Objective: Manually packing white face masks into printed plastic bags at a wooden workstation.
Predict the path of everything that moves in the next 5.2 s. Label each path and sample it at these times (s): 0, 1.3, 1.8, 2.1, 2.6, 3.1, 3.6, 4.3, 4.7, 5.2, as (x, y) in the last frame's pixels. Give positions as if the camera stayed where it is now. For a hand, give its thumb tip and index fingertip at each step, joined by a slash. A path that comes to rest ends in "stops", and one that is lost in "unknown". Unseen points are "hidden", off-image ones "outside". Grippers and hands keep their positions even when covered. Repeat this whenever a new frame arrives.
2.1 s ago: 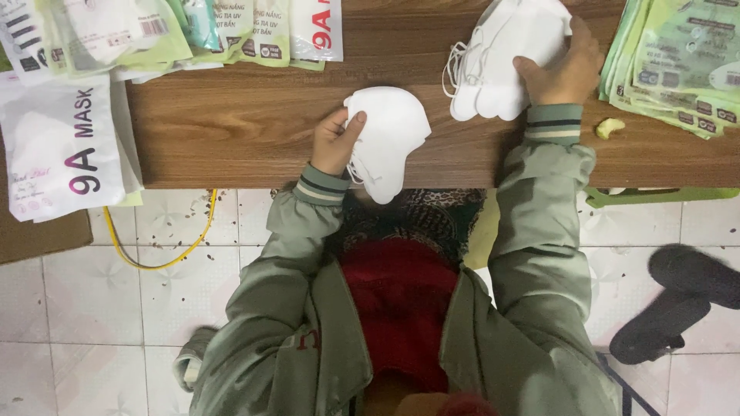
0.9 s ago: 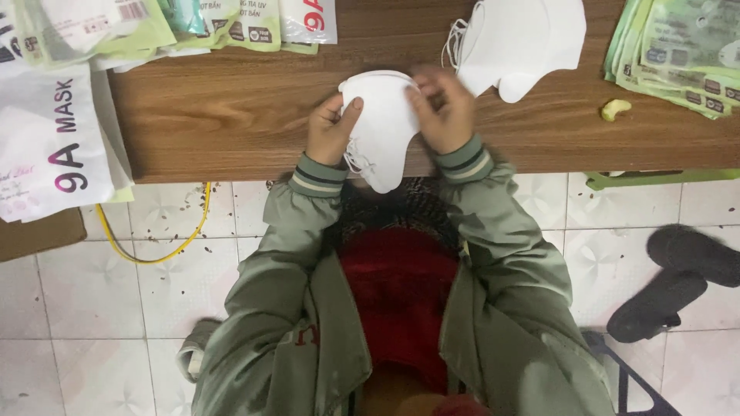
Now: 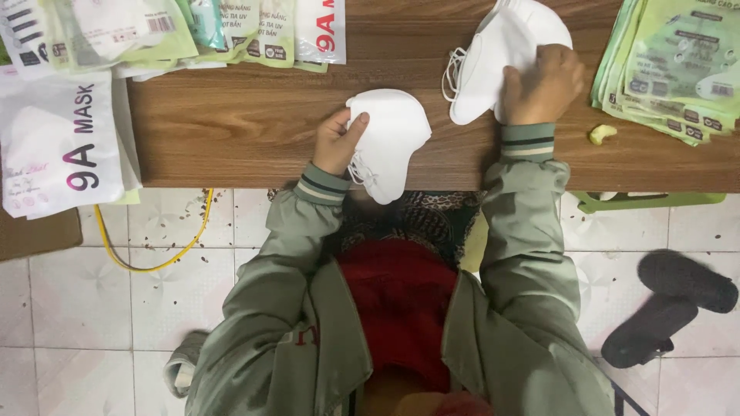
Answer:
bundle of white face masks: (386, 139) (387, 138) (386, 138) (385, 139) (380, 139) (375, 144) (393, 117) (405, 124) (402, 130) (405, 130)
single white face mask: hidden (496, 60) (495, 65) (494, 61) (384, 144) hidden hidden hidden hidden hidden
left hand: (366, 116)/(371, 111) (365, 115)/(371, 110) (364, 115)/(370, 111) (364, 116)/(369, 111) (366, 113)/(370, 113) (357, 119)/(358, 112) (344, 111)/(362, 106) (352, 125)/(373, 114) (353, 130)/(366, 111) (345, 133)/(365, 133)
right hand: (511, 68)/(541, 53) (510, 59)/(554, 32) (498, 69)/(549, 35) (526, 50)/(530, 49) (395, 116)/(403, 98) (400, 153)/(394, 122) (394, 141)/(402, 121) (387, 156)/(404, 107) (388, 162)/(400, 118) (387, 165)/(393, 126)

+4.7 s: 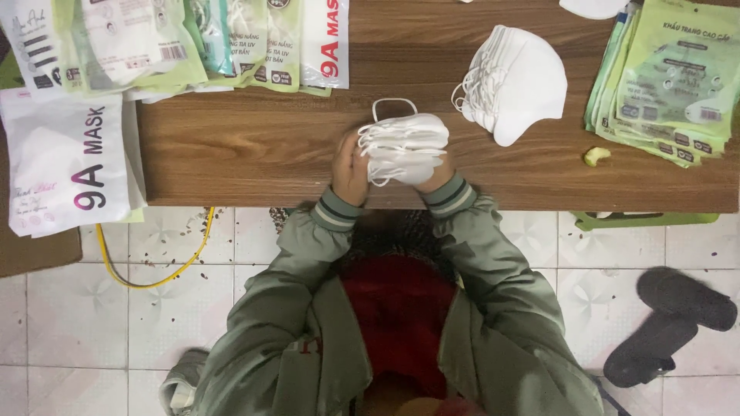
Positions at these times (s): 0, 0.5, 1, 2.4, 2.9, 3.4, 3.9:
bundle of white face masks: (405, 148) (408, 148) (386, 170) (375, 137) stops
left hand: (358, 148)/(370, 130) (349, 150)/(368, 150) (397, 209)/(375, 120) (356, 124)/(364, 108) stops
right hand: (391, 178)/(403, 136) (390, 182)/(396, 144) (383, 197)/(378, 169) (423, 136)/(409, 124) (420, 136)/(419, 107) (424, 134)/(413, 122) (420, 146)/(409, 124)

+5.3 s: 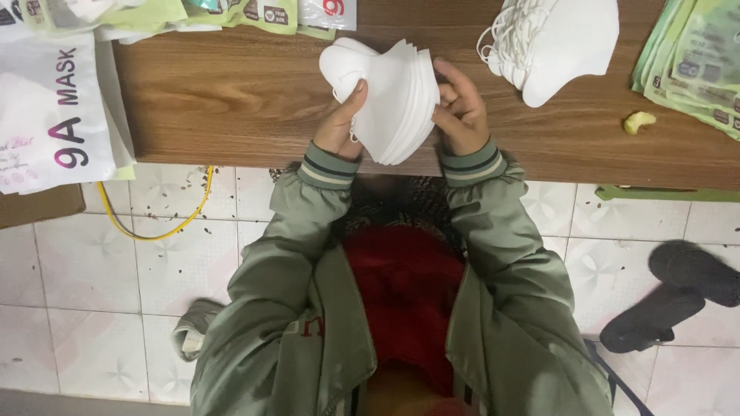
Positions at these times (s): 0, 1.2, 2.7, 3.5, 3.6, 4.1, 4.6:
right hand: (429, 106)/(440, 61) (437, 98)/(432, 79) (434, 104)/(440, 64) (432, 104)/(437, 65) (435, 99)/(430, 81) stops

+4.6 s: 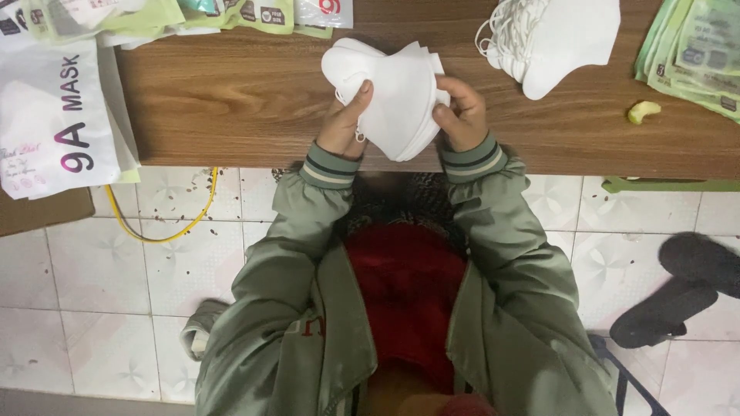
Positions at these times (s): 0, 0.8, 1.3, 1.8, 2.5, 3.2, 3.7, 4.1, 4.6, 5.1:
bundle of white face masks: (388, 97) (392, 98) (395, 101) (397, 103) (400, 112) (418, 121) (410, 120) (414, 125) (415, 101) (411, 103)
left hand: (368, 85)/(372, 62) (380, 85)/(383, 67) (385, 92)/(372, 69) (406, 131)/(357, 58) (383, 131)/(358, 70) (391, 123)/(394, 104) (403, 116)/(396, 98) (391, 104)/(399, 107) (402, 141)/(395, 113) (408, 144)/(403, 116)
right hand: (436, 106)/(431, 77) (445, 100)/(431, 82) (425, 105)/(447, 53) (413, 121)/(425, 93) (417, 115)/(429, 96) (406, 125)/(423, 83) (406, 123)/(417, 84) (406, 124)/(415, 87) (430, 135)/(449, 93) (421, 122)/(430, 89)

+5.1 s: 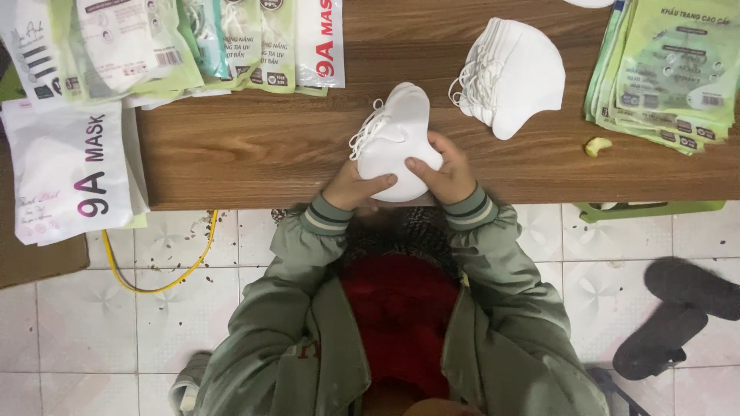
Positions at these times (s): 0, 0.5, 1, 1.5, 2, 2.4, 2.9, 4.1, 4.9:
bundle of white face masks: (397, 146) (378, 132) (353, 118) (351, 119) (350, 117) (298, 119) (288, 129) (454, 143) (454, 144)
light green printed plastic bag: (678, 59) (678, 59) (678, 59) (687, 72) (695, 42) (427, 113) (356, 151) (310, 153) (291, 153)
left hand: (396, 180)/(390, 158) (385, 153)/(378, 132) (362, 147)/(360, 132) (356, 148)/(359, 136) (355, 147)/(356, 126) (317, 152)/(313, 128) (305, 151)/(324, 141) (304, 174)/(307, 162) (356, 175)/(338, 148)
right hand: (407, 160)/(412, 133) (450, 136)/(460, 115) (661, 88)/(673, 76) (622, 109)/(627, 97) (700, 41)/(693, 37) (442, 74)/(445, 46) (384, 136)/(359, 124) (457, 156)/(465, 138) (457, 159)/(466, 139)

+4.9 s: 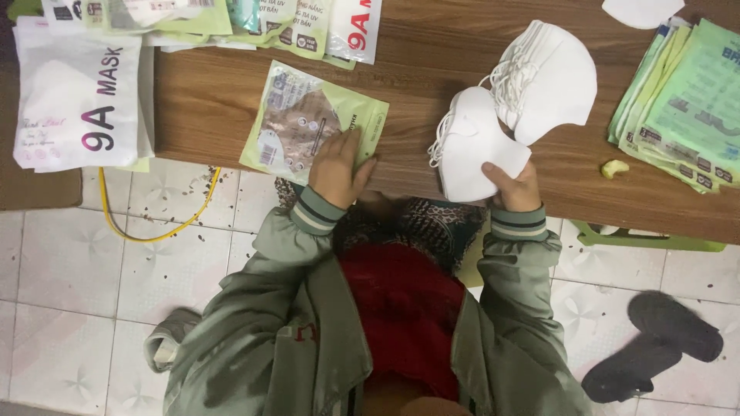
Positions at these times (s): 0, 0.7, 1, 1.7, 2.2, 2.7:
bundle of white face masks: (479, 146) (468, 153) (412, 157) (382, 154) (389, 153) (398, 154)
light green printed plastic bag: (314, 126) (306, 128) (323, 127) (335, 135) (332, 138) (314, 127)
left hand: (372, 161)/(358, 129) (346, 151)/(348, 132) (370, 155)/(371, 149) (372, 146)/(372, 145) (357, 142)/(361, 137) (364, 152)/(362, 133)
right hand: (479, 161)/(491, 143) (470, 169)/(484, 150) (422, 171)/(431, 144) (401, 153)/(377, 126) (390, 179)/(365, 142) (389, 176)/(369, 152)

